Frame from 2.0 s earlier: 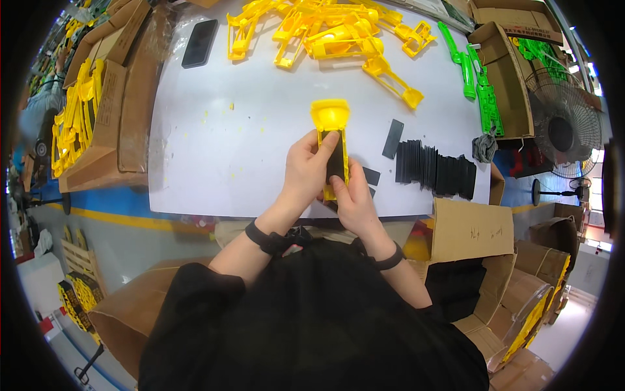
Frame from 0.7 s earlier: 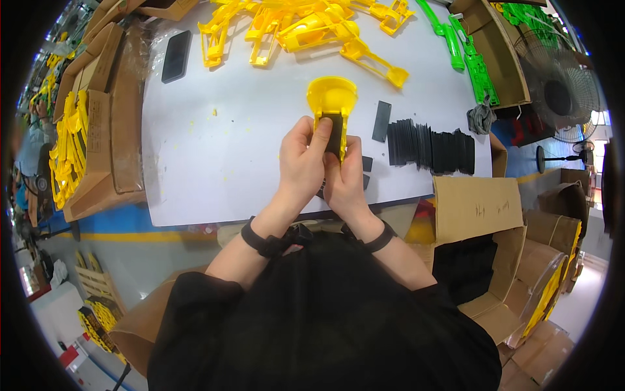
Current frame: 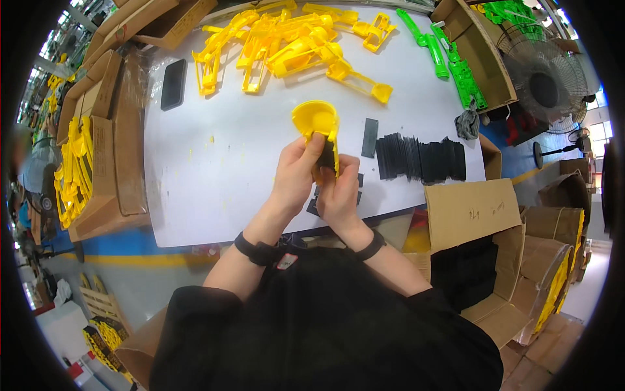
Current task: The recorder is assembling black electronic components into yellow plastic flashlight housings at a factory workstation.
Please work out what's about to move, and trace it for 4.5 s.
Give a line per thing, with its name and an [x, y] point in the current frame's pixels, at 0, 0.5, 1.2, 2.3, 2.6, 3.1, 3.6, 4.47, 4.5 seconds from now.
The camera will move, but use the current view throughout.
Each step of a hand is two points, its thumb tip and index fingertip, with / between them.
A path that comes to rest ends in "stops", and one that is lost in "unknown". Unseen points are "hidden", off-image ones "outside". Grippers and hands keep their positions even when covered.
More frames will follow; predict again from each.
yellow flashlight housing: [319, 137] [318, 132] [294, 139] [288, 109] [272, 120] [256, 114] [270, 139] [172, 160] [165, 157]
black rectangular panel: [325, 154] [318, 144] [308, 147] [295, 116] [282, 123] [267, 123] [278, 142] [184, 162] [176, 159]
left hand: [316, 135]/[330, 147] [313, 170]/[309, 163] [302, 133]/[311, 145] [289, 115]/[293, 122] [273, 137]/[272, 137] [270, 154]/[265, 136] [278, 159]/[274, 146] [179, 179]/[174, 170] [172, 175]/[167, 165]
right hand: [327, 166]/[334, 162] [326, 174]/[328, 174] [317, 167]/[318, 163] [292, 135]/[293, 125] [290, 147]/[285, 138] [282, 149]/[285, 142] [330, 171]/[330, 147] [358, 176]/[363, 173] [361, 180]/[366, 177]

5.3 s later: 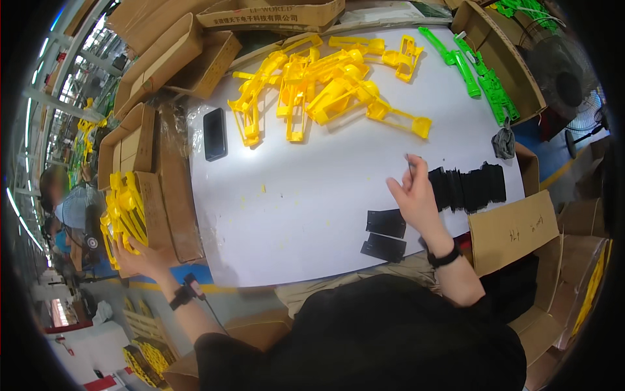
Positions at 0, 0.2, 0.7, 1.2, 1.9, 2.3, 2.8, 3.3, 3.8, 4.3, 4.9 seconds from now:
yellow flashlight housing: hidden hidden hidden hidden [286, 153] [312, 149] [346, 196] [332, 203] [365, 185] [359, 193] [367, 196]
black rectangular panel: [409, 168] [415, 113] [403, 135] [368, 186] [364, 200] [387, 136] [364, 193] [351, 195] [385, 186] [363, 201] [373, 204]
yellow flashlight housing: hidden hidden [346, 116] [321, 132] [295, 123] [351, 117] [333, 159] stops
yellow flashlight housing: [398, 118] [397, 115] [405, 133] [409, 138] stops
left hand: [131, 235]/[121, 235] [231, 191]/[220, 178] [344, 131]/[336, 112] [325, 143]/[310, 128] [299, 130]/[305, 130] [320, 138]/[317, 143] [353, 197]/[352, 191] [338, 202]/[335, 197] [377, 192]/[371, 186] [371, 196]/[368, 185] [371, 192]/[373, 192]
right hand: [396, 176]/[407, 161] [410, 122]/[417, 112] [411, 137]/[409, 131] [370, 180]/[364, 174] [363, 195]/[356, 198] [395, 127]/[383, 122] [371, 188]/[372, 172] [367, 204]/[365, 194] [404, 178]/[407, 154] [377, 204]/[385, 183] [370, 212]/[371, 207]

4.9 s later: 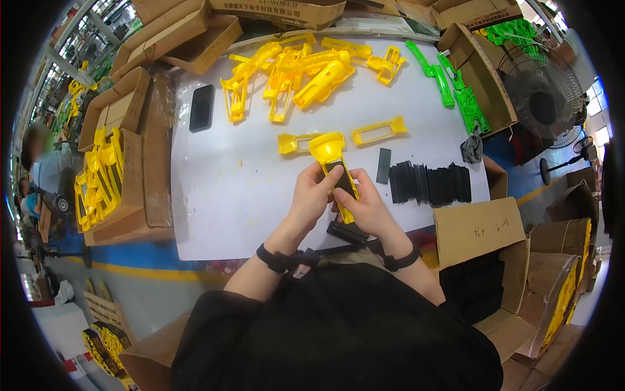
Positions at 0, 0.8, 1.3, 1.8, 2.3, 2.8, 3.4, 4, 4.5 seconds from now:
yellow flashlight housing: [336, 173] [337, 185] [327, 183] [335, 173] [318, 172] [319, 175] [320, 168] [325, 172] [326, 168]
black rectangular panel: [341, 181] [341, 197] [330, 190] [339, 179] [324, 184] [324, 187] [325, 181] [327, 182] [329, 176]
left hand: [340, 169]/[342, 171] [343, 172]/[347, 170] [332, 173]/[335, 171] [339, 165]/[344, 171] [319, 166]/[325, 170] [321, 164]/[326, 168] [322, 158]/[327, 160] [319, 163]/[327, 170] [324, 160]/[330, 172]
right hand: [338, 187]/[339, 185] [346, 186]/[346, 167] [344, 184]/[343, 163] [336, 192]/[335, 177] [315, 199]/[324, 169] [314, 200]/[325, 172] [320, 193]/[330, 166] [330, 198]/[329, 190] [331, 194]/[334, 185]

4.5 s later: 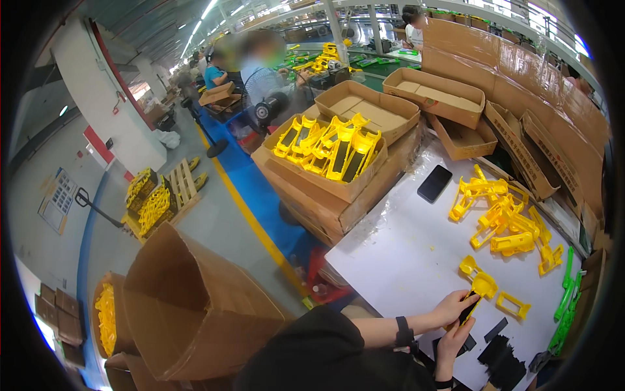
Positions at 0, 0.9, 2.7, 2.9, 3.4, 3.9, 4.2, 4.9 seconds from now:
yellow flashlight housing: [473, 301] [472, 289] [481, 293] [481, 294] [481, 288] [476, 292] [476, 308] [406, 238]
black rectangular panel: [469, 308] [466, 302] [476, 304] [476, 305] [478, 294] [471, 297] [470, 311] [403, 241]
left hand: [478, 295]/[471, 306] [466, 302]/[461, 304] [483, 286]/[480, 299] [481, 292]/[477, 303] [467, 305]/[472, 295] [459, 311]/[467, 297] [462, 317]/[464, 314] [396, 249]/[397, 237]
right hand: [458, 320]/[463, 316] [455, 305]/[459, 297] [464, 313]/[471, 309] [465, 313]/[473, 309] [467, 315]/[471, 309] [461, 319]/[463, 315] [480, 307]/[484, 302] [461, 346]/[478, 337]

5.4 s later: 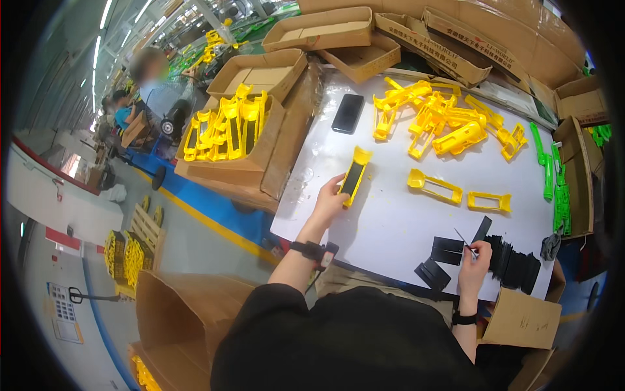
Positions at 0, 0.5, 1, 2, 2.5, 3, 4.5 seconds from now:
yellow flashlight housing: [354, 175] [335, 154] stops
black rectangular panel: [352, 179] [332, 155] stops
yellow flashlight housing: [435, 187] [434, 183] [430, 199] [424, 261] [440, 263] [456, 247] [452, 225]
black rectangular panel: [466, 242] [458, 236] [430, 209] [430, 266] [440, 265] [453, 256] [449, 229]
left hand: [346, 195]/[343, 176] [416, 185]/[417, 163] [418, 185]/[427, 175] [431, 260]/[433, 255] [446, 255]/[451, 251] [458, 238]/[461, 240] [447, 245]/[445, 235]
right hand: [467, 245]/[472, 244] [457, 245]/[459, 232] [433, 218]/[437, 209] [418, 275]/[431, 250] [426, 279]/[445, 246] [438, 269]/[467, 234] [452, 252]/[454, 240]

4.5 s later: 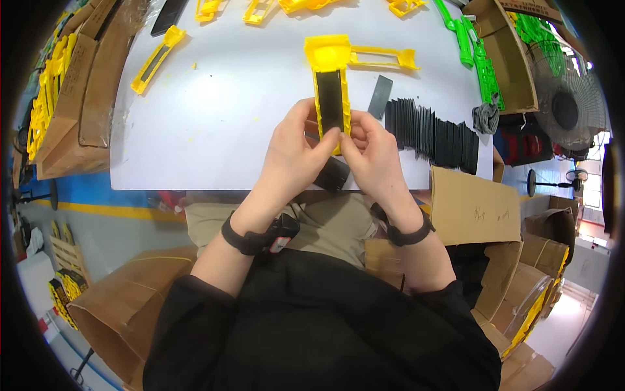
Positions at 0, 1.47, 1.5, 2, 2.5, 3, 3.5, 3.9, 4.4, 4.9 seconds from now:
yellow flashlight housing: [330, 92] [318, 91] [319, 93] [317, 91] [316, 92] [320, 97] [315, 92] [320, 95] [323, 97] [333, 92]
black rectangular panel: [330, 102] [331, 111] [333, 112] [328, 112] [327, 113] [330, 118] [327, 114] [331, 115] [325, 105] [338, 104]
left hand: [332, 126]/[326, 112] [319, 83]/[333, 104] [319, 83]/[333, 106] [310, 77]/[333, 101] [307, 75]/[330, 101] [315, 83]/[335, 105] [305, 78]/[328, 98] [308, 79]/[332, 101] [326, 108]/[326, 113] [329, 85]/[338, 103]
right hand: [344, 136]/[342, 117] [334, 134]/[342, 121] [335, 134]/[342, 121] [331, 135]/[337, 120] [329, 134]/[336, 124] [329, 137]/[335, 126] [332, 135]/[339, 116] [331, 131]/[339, 118] [340, 124]/[334, 112] [338, 129]/[341, 124]

